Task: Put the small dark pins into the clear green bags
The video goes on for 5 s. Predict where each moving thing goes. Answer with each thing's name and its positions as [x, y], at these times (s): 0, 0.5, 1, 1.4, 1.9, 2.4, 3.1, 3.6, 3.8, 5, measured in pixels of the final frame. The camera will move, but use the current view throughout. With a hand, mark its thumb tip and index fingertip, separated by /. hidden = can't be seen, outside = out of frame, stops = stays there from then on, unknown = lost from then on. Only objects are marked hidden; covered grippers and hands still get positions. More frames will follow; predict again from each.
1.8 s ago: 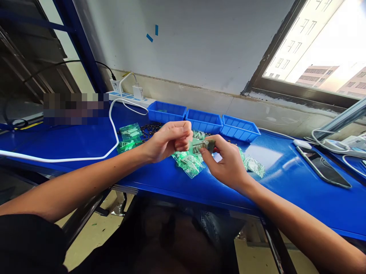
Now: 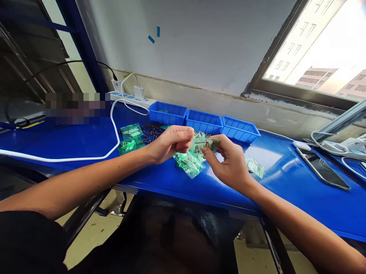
left hand: [200, 134]/[180, 143] [201, 133]/[181, 144] [201, 134]/[181, 146] [201, 135]/[181, 147] [202, 136]/[183, 147] [202, 135]/[181, 146] [201, 136]/[182, 146] [207, 149]/[182, 145] [208, 149]/[183, 145] [209, 157]/[186, 148]
right hand: [204, 150]/[205, 149] [206, 148]/[207, 148] [208, 146]/[210, 147] [209, 146]/[210, 146] [209, 146]/[211, 145] [209, 146]/[210, 146] [209, 146]/[210, 145] [208, 147]/[211, 148] [207, 147]/[210, 148] [203, 150]/[208, 147]

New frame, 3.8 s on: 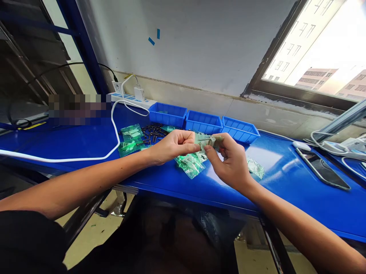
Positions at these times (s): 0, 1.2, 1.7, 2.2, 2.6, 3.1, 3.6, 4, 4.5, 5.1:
clear green plastic bag: [207, 142] [211, 147] [216, 143] stops
left hand: [207, 150]/[183, 146] [208, 157]/[186, 148] [202, 159]/[192, 151] stops

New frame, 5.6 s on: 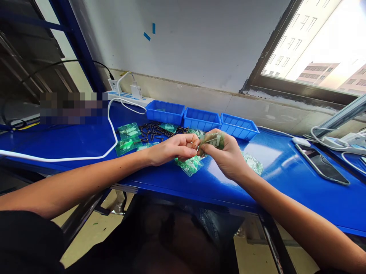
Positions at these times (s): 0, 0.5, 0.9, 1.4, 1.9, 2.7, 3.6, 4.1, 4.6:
clear green plastic bag: [211, 142] [210, 143] [211, 141] [212, 141] [212, 143] [212, 142] [210, 156] [220, 138] [216, 143]
left hand: [199, 155]/[192, 150] [199, 155]/[190, 150] [199, 155]/[193, 149] [199, 157]/[192, 151] [199, 158]/[190, 151] [203, 150]/[198, 146] [197, 140]/[194, 145] unknown
right hand: [202, 147]/[204, 145] [200, 147]/[201, 146] [203, 146]/[203, 143] [203, 146]/[204, 143] [201, 148]/[203, 145] [200, 149]/[203, 146] [203, 165]/[200, 163] [209, 140]/[210, 141] [213, 143]/[207, 143]

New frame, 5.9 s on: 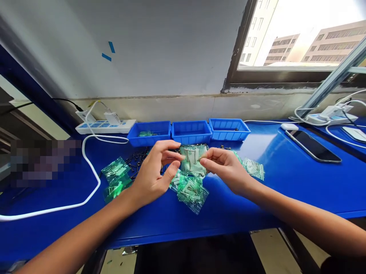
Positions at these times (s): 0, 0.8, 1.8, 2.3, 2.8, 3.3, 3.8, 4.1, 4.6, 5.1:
clear green plastic bag: [193, 160] [185, 157] [182, 157] [182, 155] [184, 154] [183, 154] [180, 154] [182, 155] stops
left hand: [178, 162]/[180, 149] [178, 159]/[178, 158] [183, 163]/[182, 148] [189, 166]/[184, 155] [190, 166]/[186, 160] [192, 167]/[186, 166] [188, 164]/[185, 167] [187, 165]/[185, 164] [185, 162]/[184, 158] [185, 162]/[184, 159]
right hand: [199, 161]/[202, 166] [188, 158]/[190, 163] [183, 163]/[186, 164] [186, 164]/[189, 168] [186, 160]/[189, 164] [188, 159]/[193, 164] [185, 157]/[190, 164] [184, 164]/[190, 165] stops

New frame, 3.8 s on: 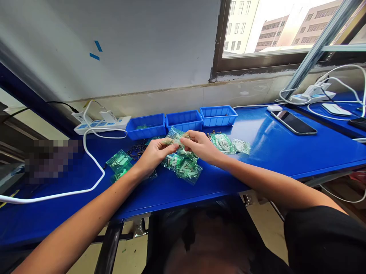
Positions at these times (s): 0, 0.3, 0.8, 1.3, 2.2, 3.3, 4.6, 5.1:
left hand: [181, 145]/[180, 149] [181, 146]/[180, 147] [178, 144]/[178, 142] [179, 144]/[178, 143] [179, 146]/[179, 146] [176, 143]/[172, 144] [181, 145]/[179, 146] [177, 144]/[176, 148]
right hand: [179, 140]/[184, 146] [179, 146]/[184, 147] [177, 145]/[183, 147] [178, 145]/[184, 148] [178, 144]/[186, 147] [178, 145]/[187, 147] stops

